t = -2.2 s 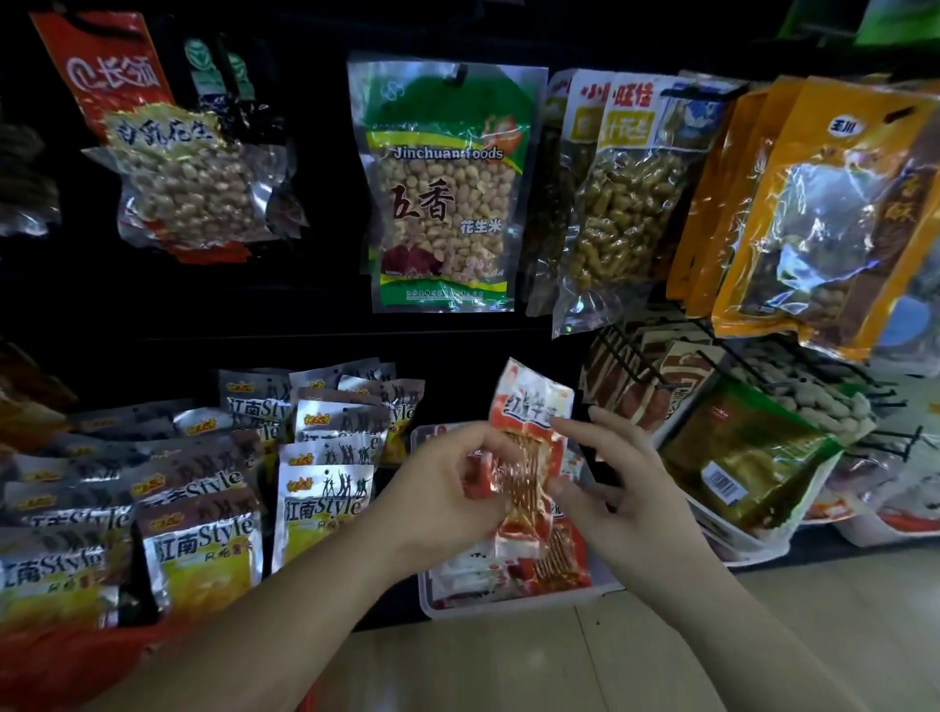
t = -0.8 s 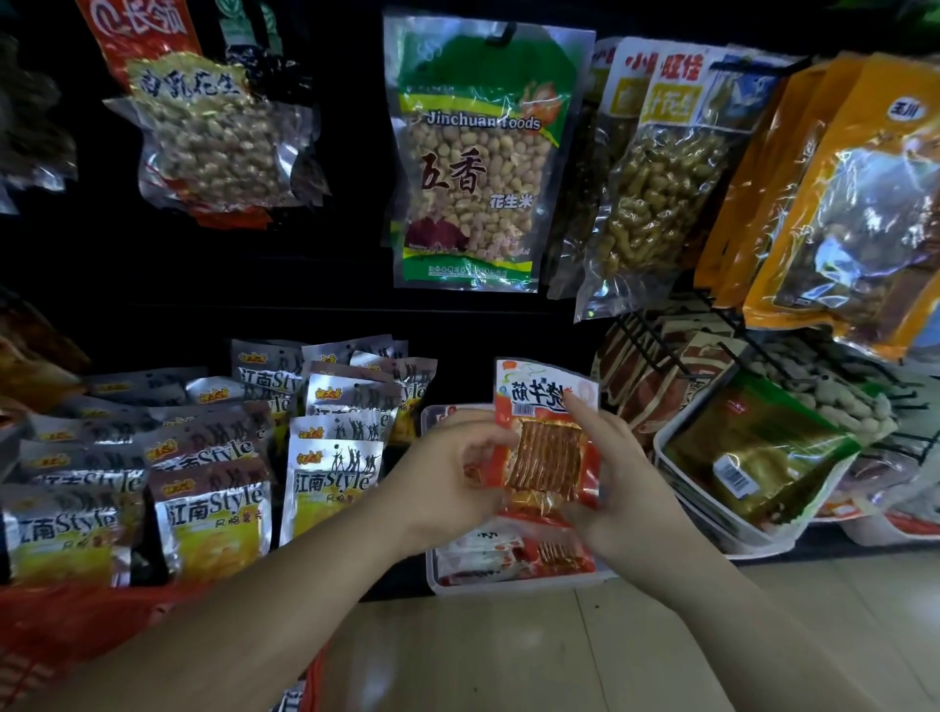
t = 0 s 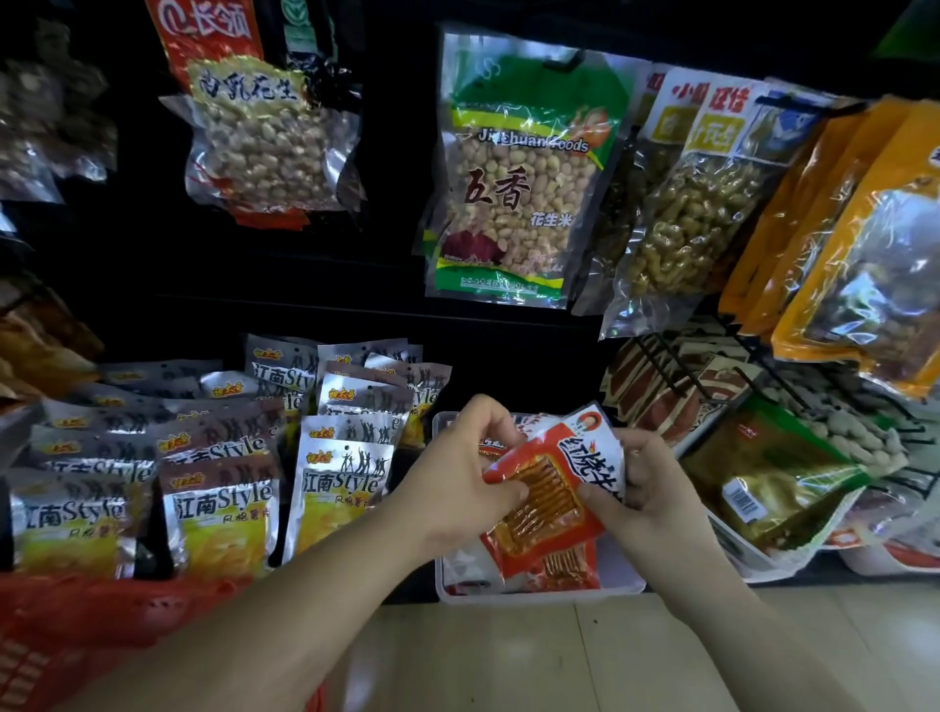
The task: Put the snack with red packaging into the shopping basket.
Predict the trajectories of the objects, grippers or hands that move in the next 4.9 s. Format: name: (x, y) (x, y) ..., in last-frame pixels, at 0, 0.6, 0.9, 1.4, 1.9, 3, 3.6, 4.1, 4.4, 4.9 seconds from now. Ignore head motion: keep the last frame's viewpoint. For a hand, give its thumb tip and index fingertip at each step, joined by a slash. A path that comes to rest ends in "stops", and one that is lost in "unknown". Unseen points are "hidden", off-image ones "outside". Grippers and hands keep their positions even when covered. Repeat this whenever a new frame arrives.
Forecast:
red and white snack packet: (546, 492) (497, 475) (466, 479) (463, 484) (468, 478) hidden hidden hidden hidden hidden
red and white snack packet: hidden (462, 431) (462, 431) (462, 431) (472, 434) (496, 473) (594, 526) (624, 468) (605, 473) (612, 519)
left hand: (523, 482)/(513, 454) (462, 480)/(474, 456) (443, 468)/(454, 445) (441, 481)/(454, 451) (444, 470)/(448, 435) (491, 456)/(502, 444) (563, 510)/(579, 437) (560, 514)/(584, 451) (560, 508)/(581, 472) (568, 499)/(566, 462)
right hand: (581, 490)/(599, 447) (523, 464)/(506, 434) (501, 460)/(475, 426) (473, 491)/(461, 501) (483, 447)/(488, 428) (508, 437)/(503, 431) (606, 484)/(621, 416) (612, 553)/(616, 447) (612, 490)/(626, 435) (620, 502)/(618, 434)

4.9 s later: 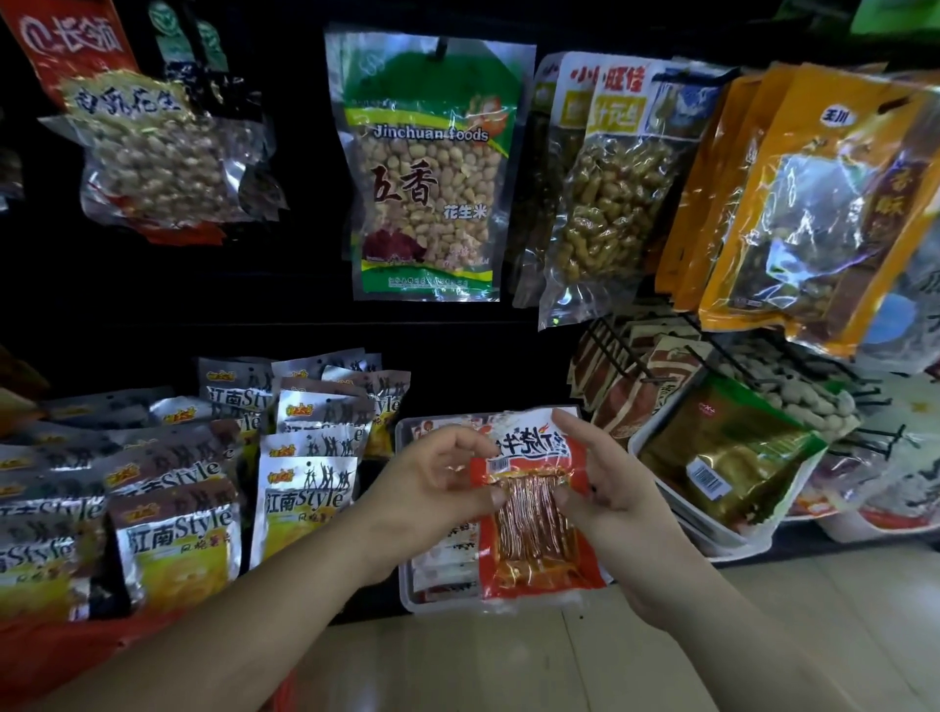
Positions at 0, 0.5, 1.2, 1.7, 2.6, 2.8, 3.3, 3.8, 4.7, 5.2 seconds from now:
red and white snack packet: (535, 506) (532, 461) (467, 495) (420, 486) (416, 476) (417, 478) hidden hidden hidden hidden
red and white snack packet: hidden hidden hidden (421, 433) (417, 428) (405, 415) (431, 470) (472, 456) (456, 429) (465, 480)
left hand: (504, 491)/(500, 454) (504, 539)/(525, 464) (444, 497)/(463, 456) (393, 477)/(380, 440) (396, 470)/(393, 429) (405, 455)/(405, 436) (445, 453)/(446, 413) (476, 488)/(478, 431) (481, 476)/(491, 429) (479, 484)/(476, 423)
right hand: (560, 490)/(551, 421) (545, 499)/(549, 423) (493, 487)/(517, 397) (445, 484)/(431, 472) (459, 420)/(451, 418) (451, 407)/(451, 398) (485, 461)/(487, 410) (510, 464)/(520, 433) (500, 444)/(502, 390) (519, 450)/(507, 401)

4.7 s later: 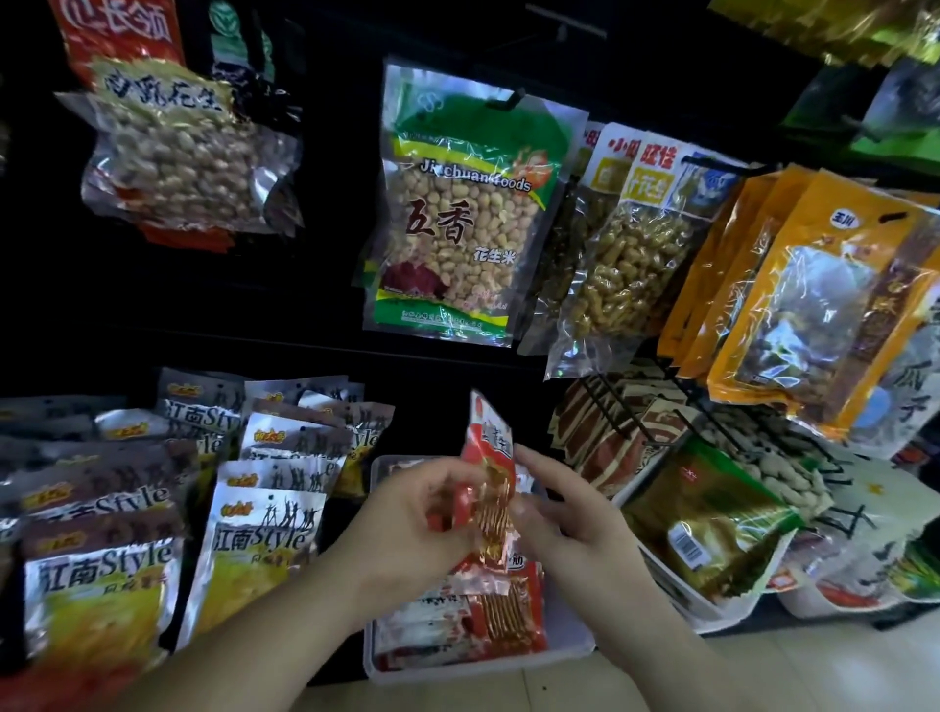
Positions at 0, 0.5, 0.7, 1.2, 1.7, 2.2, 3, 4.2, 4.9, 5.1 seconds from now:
red and white snack packet: (489, 487) (488, 545) (485, 529) (478, 515) (421, 519) (384, 511) (382, 495) hidden hidden hidden
red and white snack packet: hidden hidden hidden hidden hidden (401, 473) (408, 476) (435, 605) (502, 522) (489, 508)
left hand: (485, 534)/(501, 483) (481, 543)/(482, 474) (472, 525)/(471, 447) (491, 525)/(486, 465) (428, 524)/(434, 486) (387, 504)/(387, 467) (389, 508)/(382, 462) (454, 547)/(468, 494) (483, 584)/(489, 477) (470, 567)/(474, 462)
right hand: (510, 501)/(518, 443) (523, 508)/(516, 453) (517, 527)/(514, 466) (498, 555)/(495, 461) (458, 499)/(449, 504) (425, 542)/(403, 543) (439, 456)/(431, 456) (482, 533)/(488, 501) (517, 533)/(542, 430) (509, 593)/(508, 468)

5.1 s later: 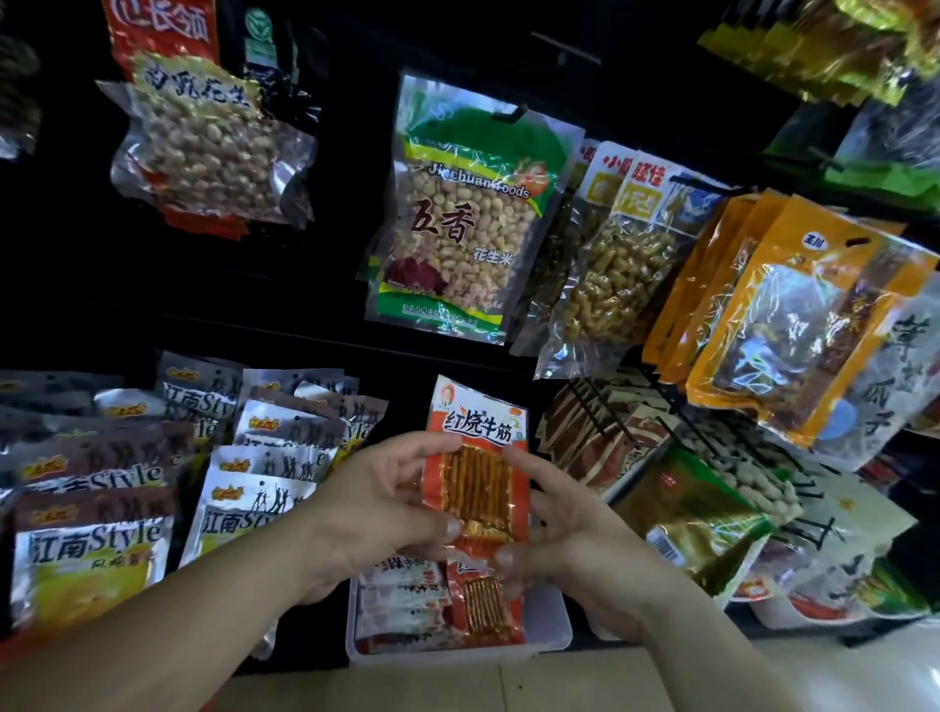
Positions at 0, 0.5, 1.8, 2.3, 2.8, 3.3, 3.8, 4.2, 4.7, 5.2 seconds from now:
red and white snack packet: (477, 477) (476, 464) (486, 495) (450, 521) (423, 505) (367, 499) (373, 477) (381, 480) hidden hidden
red and white snack packet: hidden hidden hidden hidden (396, 471) (396, 471) (397, 466) (401, 468) (400, 465) (432, 543)
left hand: (456, 544)/(465, 448) (467, 528)/(486, 482) (453, 548)/(475, 467) (432, 515)/(458, 471) (390, 507)/(389, 479) (379, 493)/(375, 463) (371, 498)/(373, 452) (371, 499)/(363, 452) (377, 483)/(381, 467) (422, 501)/(432, 469)
right hand: (492, 569)/(496, 456) (485, 480)/(487, 429) (485, 564)/(498, 441) (483, 526)/(488, 440) (478, 496)/(488, 507) (410, 518)/(397, 517) (415, 465)/(416, 445) (430, 468)/(423, 461) (426, 443)/(433, 436) (469, 513)/(468, 484)

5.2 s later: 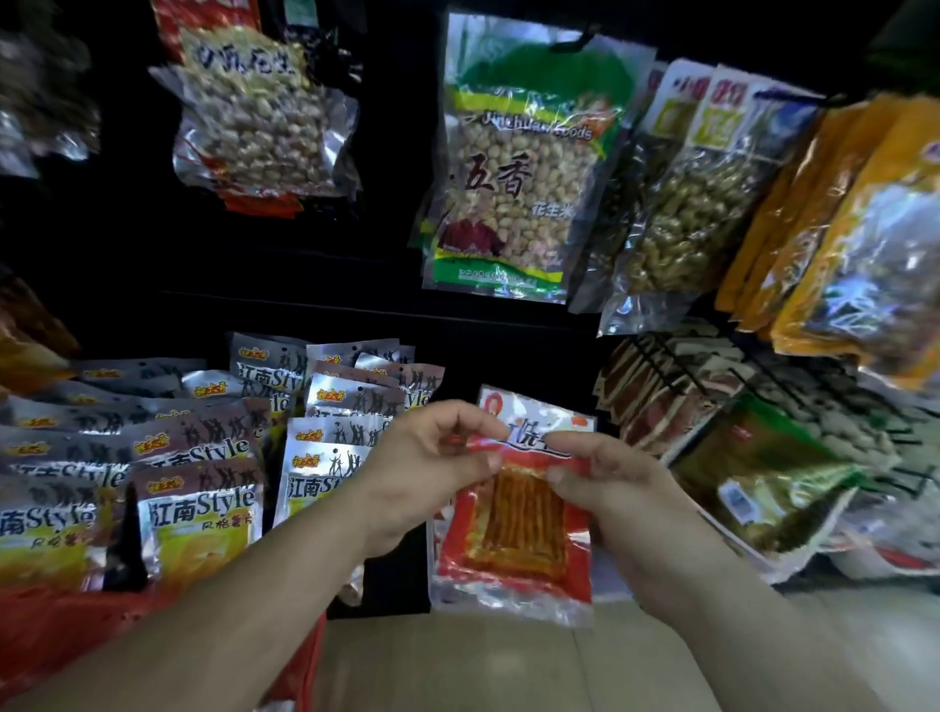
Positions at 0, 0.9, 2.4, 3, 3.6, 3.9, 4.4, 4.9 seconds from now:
red and white snack packet: (521, 506) (595, 462) (569, 446) (545, 508) (460, 469) stops
red and white snack packet: hidden hidden hidden hidden (464, 427) (464, 427) (466, 432) (483, 396)
left hand: (499, 465)/(507, 433) (576, 528)/(606, 487) (573, 493)/(574, 433) (508, 502)/(497, 478) (444, 481)/(449, 449) (432, 475)/(427, 435) (425, 461)/(415, 416) (433, 473)/(434, 428)
right hand: (547, 475)/(543, 446) (597, 463)/(596, 418) (546, 527)/(569, 401) (564, 492)/(570, 483) (481, 454)/(474, 447) (461, 450)/(465, 437) (492, 426)/(485, 418) (504, 373)/(498, 369)

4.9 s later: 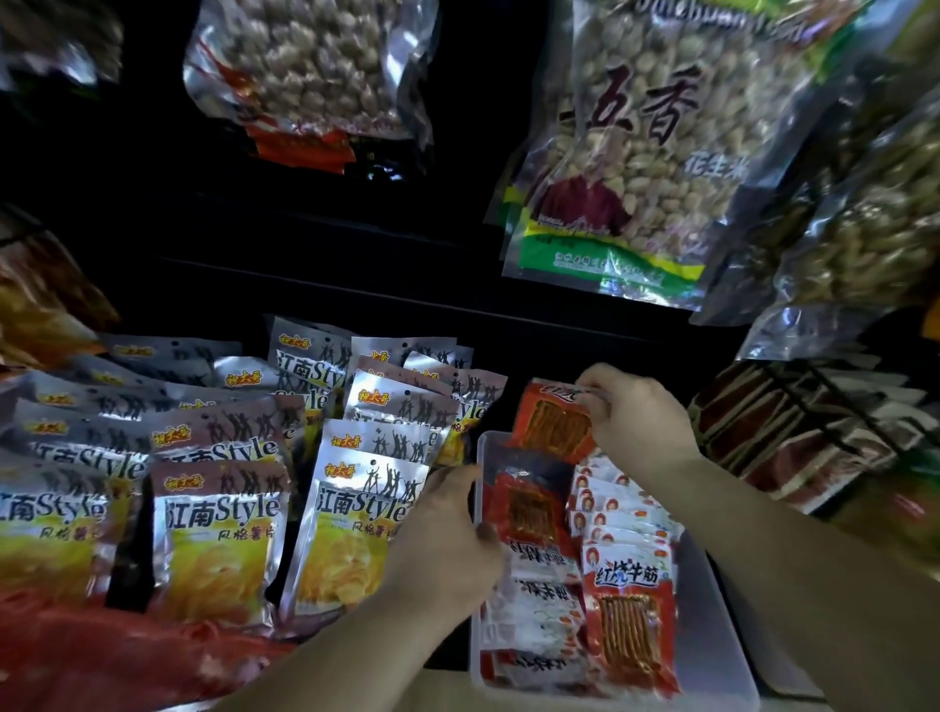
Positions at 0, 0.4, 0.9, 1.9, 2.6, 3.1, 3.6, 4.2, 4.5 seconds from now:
red and white snack packet: (558, 421) (557, 524) outside (758, 576) outside (777, 632) (745, 654) (676, 623) (594, 499)
left hand: (488, 517)/(493, 457) (514, 487)/(501, 471) (666, 648)/(725, 513) (706, 632)/(710, 510) (661, 656)/(736, 510) (630, 687)/(696, 534) (678, 635)/(713, 600) (571, 606)/(655, 612) (482, 543)/(521, 485)
right hand: (585, 393)/(576, 386) (572, 462)/(588, 453) (731, 629)/(768, 500) (752, 662)/(741, 481) (724, 641)/(746, 487) (724, 677)/(751, 487) outside/(735, 499) (636, 621)/(679, 422) (590, 509)/(594, 479)

